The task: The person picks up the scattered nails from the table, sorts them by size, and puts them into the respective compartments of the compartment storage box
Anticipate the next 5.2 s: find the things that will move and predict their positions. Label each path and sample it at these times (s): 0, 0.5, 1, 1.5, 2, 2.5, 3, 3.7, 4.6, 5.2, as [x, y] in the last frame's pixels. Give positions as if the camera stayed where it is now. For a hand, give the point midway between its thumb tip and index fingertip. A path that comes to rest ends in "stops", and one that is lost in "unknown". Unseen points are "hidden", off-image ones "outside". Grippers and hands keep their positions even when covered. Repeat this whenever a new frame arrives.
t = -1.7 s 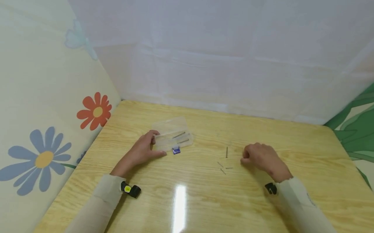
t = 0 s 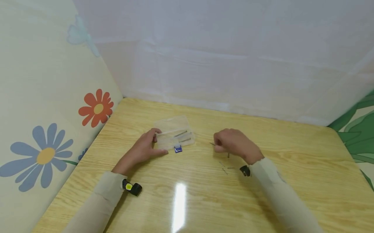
long metal nail: [212, 144] [199, 142] [190, 137] [185, 135] [185, 140] stops
long metal nail: [228, 155] [228, 155] [228, 155] [228, 155] [228, 155] [228, 155] [228, 155] hidden [227, 150] [223, 149]
right hand: [213, 147] [200, 144] [189, 139] [184, 137] [190, 135] [203, 141] [216, 149] [222, 156] [228, 155] [226, 152]

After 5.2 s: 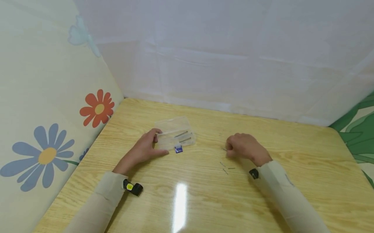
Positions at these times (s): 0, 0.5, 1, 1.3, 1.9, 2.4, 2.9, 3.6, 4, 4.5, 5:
long metal nail: [224, 149] [210, 144] [198, 141] [192, 138] [186, 135] [185, 139] stops
right hand: [226, 152] [212, 147] [200, 143] [192, 139] [185, 139] [189, 137] [198, 142] [217, 162] [224, 169] [228, 169] [230, 169]

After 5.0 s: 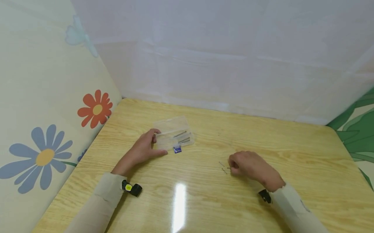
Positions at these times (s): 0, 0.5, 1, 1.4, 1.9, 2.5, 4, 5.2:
short thin nail: [228, 168] [228, 168] [224, 164] [212, 161] [196, 150] [180, 143] [169, 146] [169, 146]
right hand: [229, 169] [230, 170] [225, 166] [213, 160] [196, 152] [179, 145] [176, 145] [210, 158]

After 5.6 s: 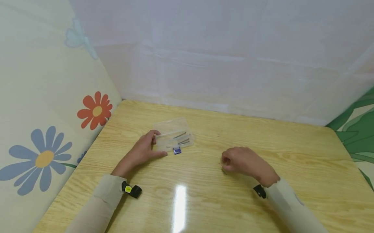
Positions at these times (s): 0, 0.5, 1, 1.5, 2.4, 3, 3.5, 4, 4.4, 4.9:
short thin nail: [224, 172] [223, 171] [224, 169] [224, 171] [217, 169] [200, 159] [185, 148] [174, 142] [169, 141] [171, 145]
right hand: [220, 166] [222, 170] [224, 171] [224, 172] [218, 168] [202, 160] [186, 149] [171, 143] [164, 142] [175, 142]

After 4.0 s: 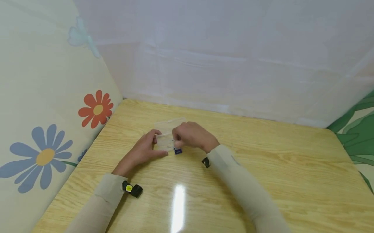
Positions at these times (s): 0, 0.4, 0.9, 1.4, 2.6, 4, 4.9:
short thin nail: [222, 165] [222, 165] [222, 165] [222, 165] [222, 164] [218, 163] [194, 158]
right hand: [171, 143] [165, 142] [176, 142] [196, 149] [219, 164] [217, 165] [194, 157]

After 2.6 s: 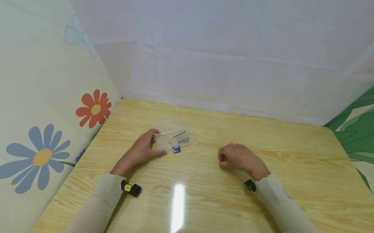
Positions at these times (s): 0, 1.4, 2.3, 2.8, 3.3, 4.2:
short thin nail: [220, 163] [217, 162] [193, 157] [179, 149] [171, 143] [173, 146]
right hand: [217, 163] [215, 163] [192, 156] [178, 151] [168, 144] [170, 143]

